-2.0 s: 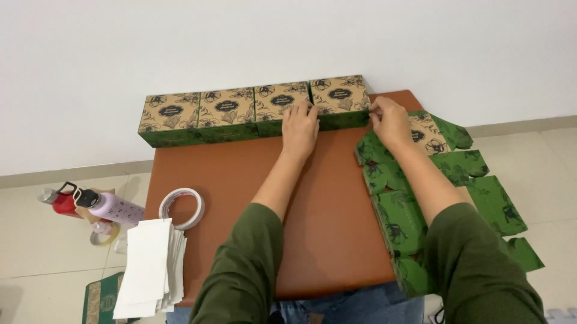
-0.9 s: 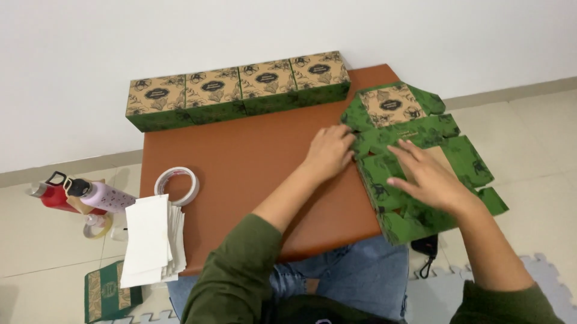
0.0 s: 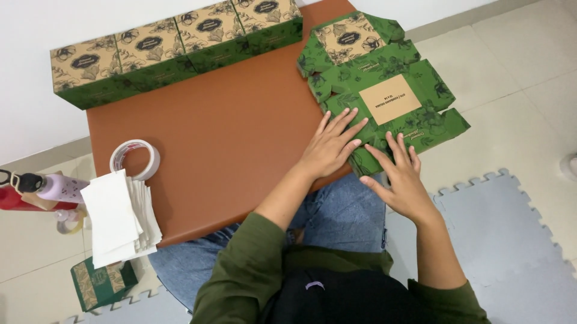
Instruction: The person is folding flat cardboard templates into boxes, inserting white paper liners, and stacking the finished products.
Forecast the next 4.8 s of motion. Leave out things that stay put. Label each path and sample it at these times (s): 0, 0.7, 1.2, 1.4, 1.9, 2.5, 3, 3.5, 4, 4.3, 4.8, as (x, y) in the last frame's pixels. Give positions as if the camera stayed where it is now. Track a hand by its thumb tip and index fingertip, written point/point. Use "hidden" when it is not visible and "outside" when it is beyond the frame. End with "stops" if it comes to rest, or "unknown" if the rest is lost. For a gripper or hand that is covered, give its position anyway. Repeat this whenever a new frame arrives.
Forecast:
green and tan cardboard box template: (382, 93) (384, 95) (434, 48) (438, 61) (258, 158) (250, 148) (245, 138) (249, 145) (257, 172) (254, 150) (253, 148)
left hand: (358, 142)/(367, 122) (362, 145)/(367, 123) (337, 126)/(321, 95) (315, 175)/(300, 145) (263, 254)/(263, 227) (231, 224)/(230, 213) (221, 194)/(210, 177) (230, 204)/(232, 185) (212, 238)/(220, 228) (205, 185)/(190, 169) (212, 177)/(191, 164)
right hand: (361, 177)/(366, 147) (396, 161)/(392, 148) (512, 103)/(509, 87) (524, 132)/(507, 134) (330, 200)/(326, 194) (323, 198)/(345, 165) (224, 226)/(220, 186) (292, 211)/(295, 164) (350, 209)/(323, 195) (301, 150)/(318, 124) (260, 193)/(263, 158)

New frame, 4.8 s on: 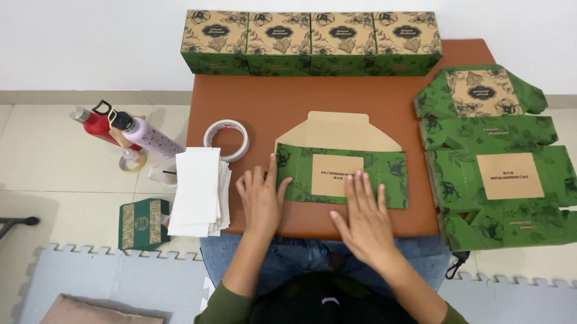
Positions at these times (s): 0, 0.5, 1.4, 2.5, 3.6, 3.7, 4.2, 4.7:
green and tan cardboard box template: (341, 165) (341, 164) (327, 184) (330, 184) (314, 186) (314, 185) (320, 188) (314, 186)
left hand: (291, 179)/(275, 158) (289, 178)/(276, 155) (329, 197)/(313, 164) (330, 195)/(315, 165) (293, 210)/(285, 183) stops
right hand: (333, 212)/(347, 178) (334, 194)/(324, 171) (344, 229)/(374, 189) (365, 233)/(376, 207) (331, 220)/(331, 200) (328, 228)/(327, 199) (316, 162)/(325, 132) (303, 220)/(315, 162)

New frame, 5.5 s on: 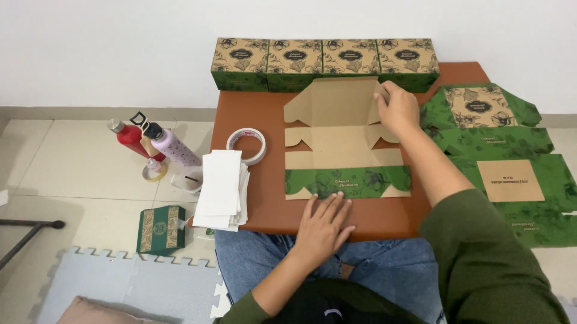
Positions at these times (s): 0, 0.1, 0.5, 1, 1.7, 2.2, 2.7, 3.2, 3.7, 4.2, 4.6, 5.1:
green and tan cardboard box template: (344, 144) (344, 140) (342, 144) (348, 156) (349, 152) (346, 151) (343, 151) (343, 151) (338, 150) (337, 157) (344, 157) (346, 155)
left hand: (355, 226)/(350, 201) (351, 218)/(346, 197) (318, 191)/(320, 171) (305, 223)/(317, 221) (357, 219)/(341, 206) (368, 214)/(359, 178) (369, 216)/(360, 187) (369, 215)/(360, 186) (369, 215)/(361, 187) (350, 225)/(337, 196) (287, 235)/(287, 209) (322, 218)/(318, 205)
right hand: (377, 96)/(382, 89) (374, 105)/(394, 78) (390, 186)/(378, 173) (395, 231)/(380, 223) (378, 225)/(365, 211) (377, 225)/(382, 206) (377, 184)/(365, 169) (370, 168)/(370, 150) (367, 150)/(364, 133) (366, 219)/(363, 197) stops

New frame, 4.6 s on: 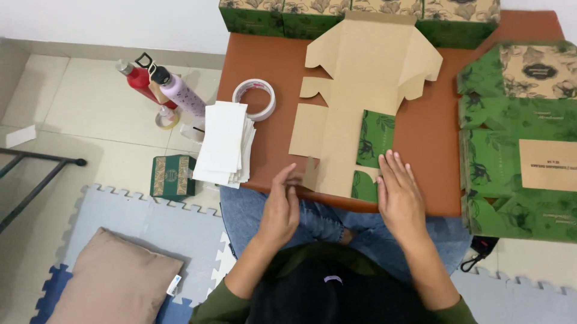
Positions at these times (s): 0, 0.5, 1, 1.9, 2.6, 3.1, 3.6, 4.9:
green and tan cardboard box template: (361, 110) (363, 108) (360, 109) (363, 108) (363, 108) (358, 125) (361, 127) (370, 131)
left hand: (292, 189)/(293, 163) (331, 175)/(327, 162) (332, 186)/(316, 169) (336, 132)/(340, 111) (339, 107)/(339, 83) (342, 110)/(333, 104) (344, 107)/(324, 84) (334, 78)/(329, 60)
right hand: (379, 179)/(381, 158) (379, 180)/(376, 160) (342, 211)/(346, 172) (336, 190)/(343, 157) (329, 200)/(341, 159) (375, 197)/(365, 168) (392, 103)/(398, 88) (431, 119)/(431, 97)

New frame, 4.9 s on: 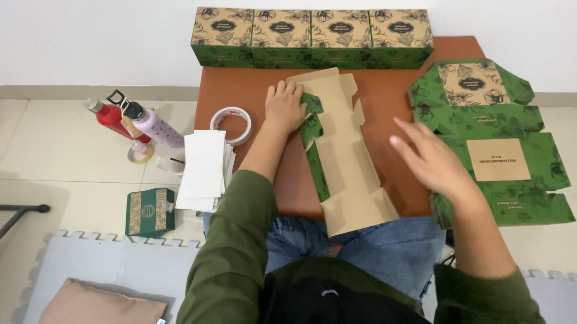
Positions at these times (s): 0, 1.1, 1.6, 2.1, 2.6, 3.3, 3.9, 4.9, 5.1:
green and tan cardboard box template: (343, 151) (332, 154) (327, 159) (328, 160) (326, 165) (351, 161) (350, 155) (348, 148) (348, 147)
left hand: (305, 104)/(299, 87) (263, 184)/(268, 149) (360, 186)/(362, 182) (361, 186)/(363, 189) (366, 195)/(372, 197) (353, 216)/(357, 209) (320, 231)/(319, 211) (328, 199)/(325, 202) (327, 197)/(324, 195)
right hand: (397, 141)/(394, 121) (428, 191)/(421, 181) (407, 191)/(406, 183) (402, 191)/(400, 194) (396, 200)/(397, 203) (446, 187)/(442, 178) (370, 225)/(371, 223) (343, 192)/(341, 195) (350, 191)/(342, 186)

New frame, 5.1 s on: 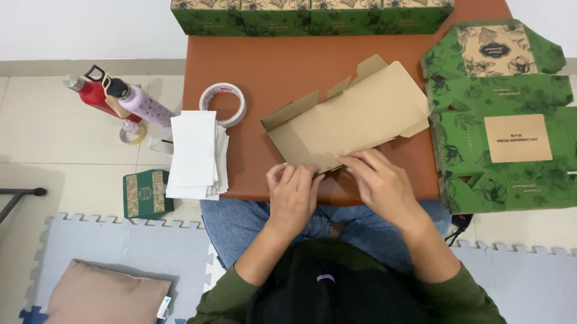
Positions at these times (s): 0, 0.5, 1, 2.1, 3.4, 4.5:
green and tan cardboard box template: (345, 119) (346, 117) (351, 113) (340, 112) (349, 114) (353, 104)
left hand: (323, 172)/(320, 170) (323, 171)/(319, 172) (324, 173)/(319, 174) (307, 184)/(309, 160) (342, 164)/(344, 165) (335, 148)/(342, 155)
right hand: (348, 165)/(339, 160) (390, 152)/(382, 152) (353, 154)/(351, 158) (395, 140)/(378, 121) (360, 169)/(363, 171) (346, 172)/(349, 169)

